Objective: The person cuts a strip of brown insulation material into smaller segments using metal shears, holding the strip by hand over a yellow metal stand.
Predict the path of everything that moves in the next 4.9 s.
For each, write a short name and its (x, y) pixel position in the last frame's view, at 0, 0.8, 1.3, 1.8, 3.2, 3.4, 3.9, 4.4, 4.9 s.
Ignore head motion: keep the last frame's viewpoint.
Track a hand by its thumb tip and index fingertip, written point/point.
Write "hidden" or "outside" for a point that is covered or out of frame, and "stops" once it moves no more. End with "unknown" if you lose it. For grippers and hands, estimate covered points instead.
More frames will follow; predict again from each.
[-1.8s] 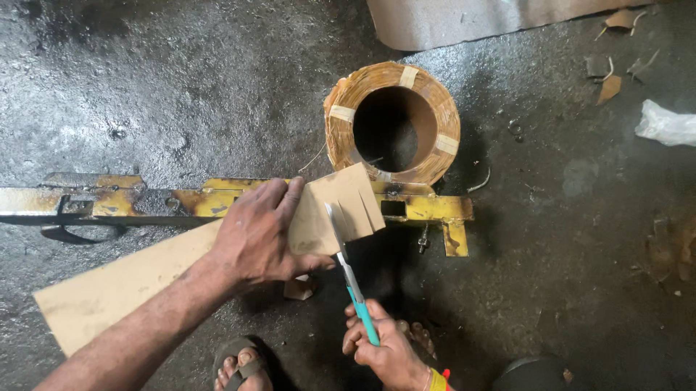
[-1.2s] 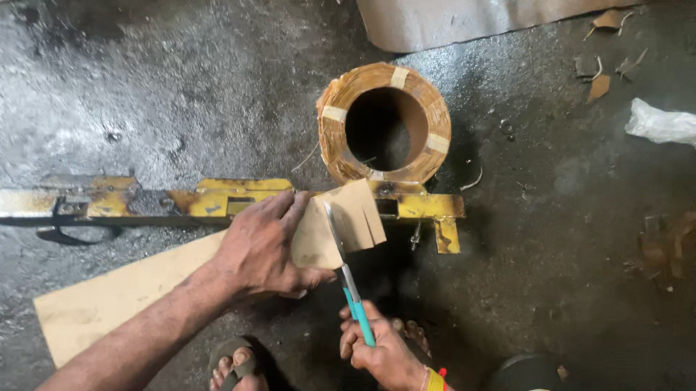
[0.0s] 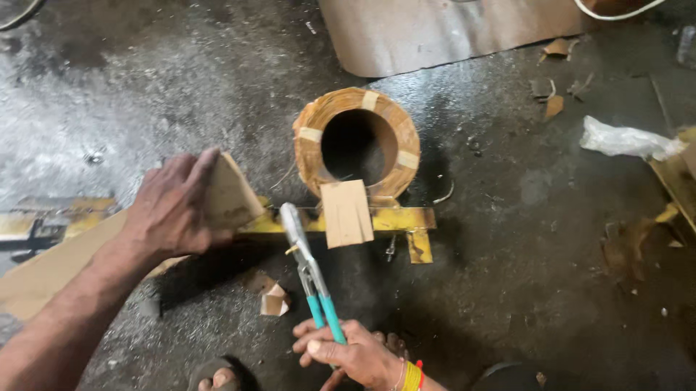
long brown insulation strip: (120, 244) (140, 249) (135, 251) (140, 258) (109, 244) (115, 248) stops
left hand: (234, 238)/(214, 147) (268, 243)/(226, 156) (274, 244)/(231, 164) (270, 249)/(227, 166) (241, 234)/(199, 151) (246, 233)/(200, 152) (255, 233)/(200, 147) (254, 231)/(212, 159) (255, 233)/(214, 160)
right hand: (313, 344)/(299, 340) (327, 370)/(306, 355) (323, 369)/(302, 355) (310, 367)/(293, 350) (313, 353)/(304, 342) (334, 355)/(308, 317) (320, 366)/(294, 345) (316, 368)/(291, 352) (313, 367)/(287, 352)

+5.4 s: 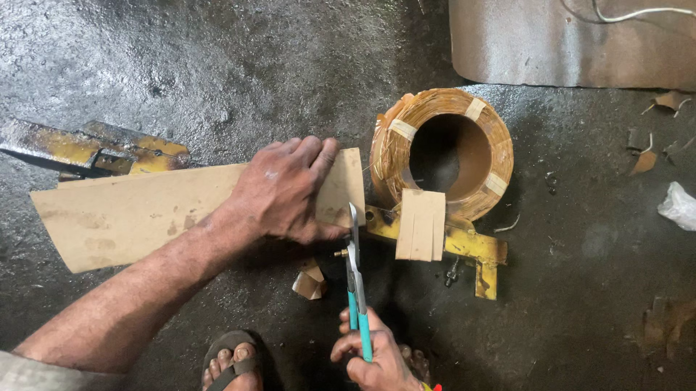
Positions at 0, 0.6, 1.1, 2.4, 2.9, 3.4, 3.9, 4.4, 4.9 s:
metal shears with teal handles: (356, 276) (353, 277) (353, 272) (342, 278) (353, 262) (400, 287) (380, 285) (374, 281) (371, 278)
long brown insulation strip: (202, 210) (208, 212) (216, 216) (232, 254) (251, 244) (188, 160) (204, 167) (195, 170) (191, 174)
left hand: (344, 236)/(328, 138) (350, 240)/(332, 138) (348, 238)/(329, 143) (365, 284)/(345, 172) (333, 276)/(335, 160) (258, 203)/(309, 119) (282, 235)/(317, 144) (269, 241)/(308, 149) (273, 234)/(306, 146)
right hand: (356, 367)/(340, 362) (351, 358)/(342, 356) (355, 348)/(349, 354) (340, 350)/(335, 328) (350, 340)/(346, 340) (392, 385)/(382, 385) (366, 379)/(359, 378) (358, 384)/(357, 376) (364, 381)/(359, 370)

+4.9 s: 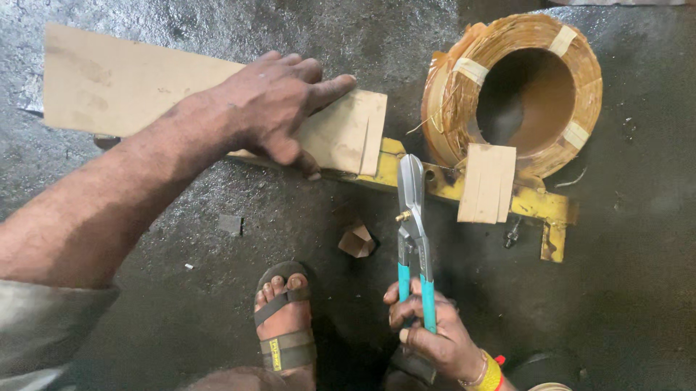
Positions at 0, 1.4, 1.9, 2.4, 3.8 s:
metal shears with teal handles: (413, 231) (390, 220) (455, 207) (430, 216) (389, 219)
long brown insulation strip: (212, 103) hidden hidden (222, 117) (265, 115)
right hand: (404, 337)/(398, 326) (398, 319)/(394, 319) (418, 318)/(401, 307) (410, 323)/(393, 300) (380, 315)/(364, 287)

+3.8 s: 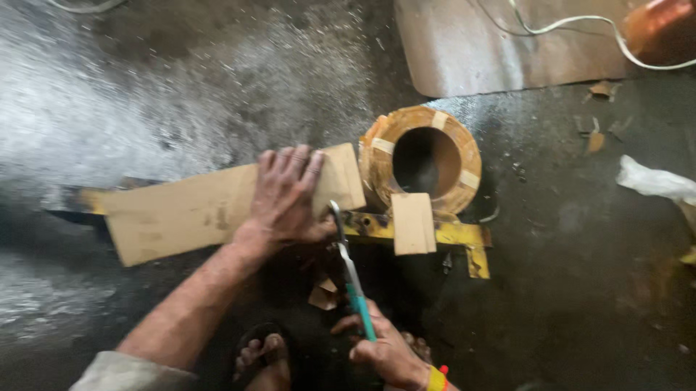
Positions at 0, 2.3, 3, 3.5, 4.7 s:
metal shears with teal handles: (350, 269) hidden (334, 265) (333, 265) (341, 273)
long brown insulation strip: (237, 203) (249, 222) (231, 208) (225, 209) (230, 217)
left hand: (335, 216)/(315, 152) (290, 203)/(306, 182) (320, 230)/(291, 153) (319, 231)/(286, 154) (311, 240)/(294, 158)

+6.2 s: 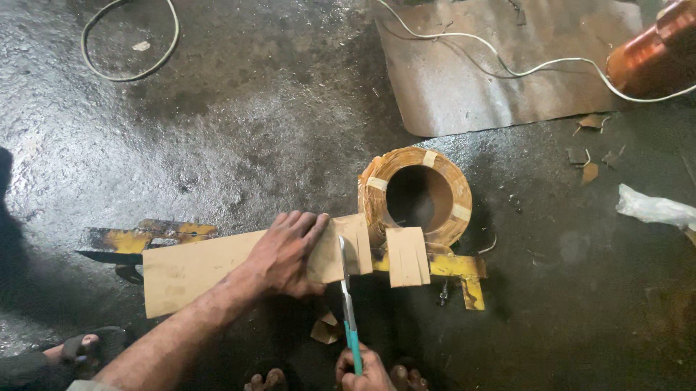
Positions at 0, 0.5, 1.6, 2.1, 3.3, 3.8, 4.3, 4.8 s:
long brown insulation strip: (257, 264) (253, 260) (245, 239) (246, 245) stops
left hand: (321, 290)/(320, 212) (322, 284)/(304, 202) (318, 261)/(288, 187) (319, 268)/(294, 192) (320, 267)/(294, 195) (324, 266)/(295, 197) (328, 266)/(297, 197) (328, 268)/(301, 198)
right hand: (349, 378)/(346, 377) (348, 377)/(342, 366) outside/(340, 375) outside/(331, 378) outside/(328, 376) outside/(327, 372) outside/(329, 374) outside/(337, 380)

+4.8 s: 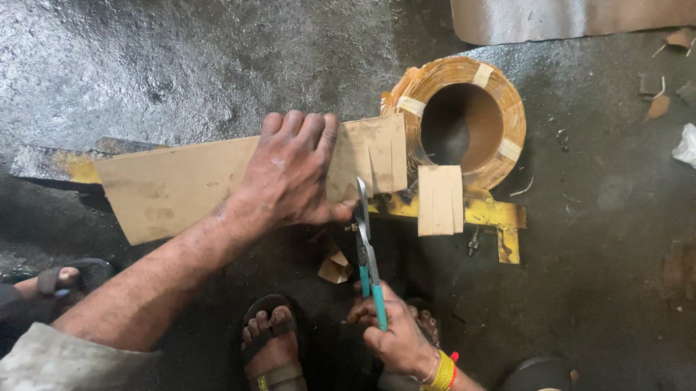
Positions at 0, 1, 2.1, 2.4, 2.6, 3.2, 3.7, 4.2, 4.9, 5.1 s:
metal shears with teal handles: (365, 245) (365, 250) (365, 257) (371, 256) (369, 256) (391, 246) (359, 242) (359, 246) (356, 241) (356, 240)
long brown insulation strip: (256, 177) (258, 179) (267, 196) (282, 204) (291, 207) (301, 218) (218, 174) (217, 153) (234, 165) (239, 170)
left hand: (355, 211)/(324, 115) (350, 209)/(329, 115) (357, 230)/(345, 128) (355, 252)/(354, 142) (360, 250)/(360, 142) (385, 268)/(395, 172) (309, 205)/(304, 97) (318, 185)/(295, 85) (336, 198)/(311, 101) (340, 198)/(314, 102)
right hand: (372, 334)/(353, 321) (369, 344)/(346, 325) (365, 327)/(364, 327) (373, 331)/(365, 307) (373, 328)/(372, 330) (381, 323)/(380, 322) (372, 332)/(357, 309) (371, 340)/(354, 324) (358, 339)/(341, 323) (356, 335)/(341, 321)

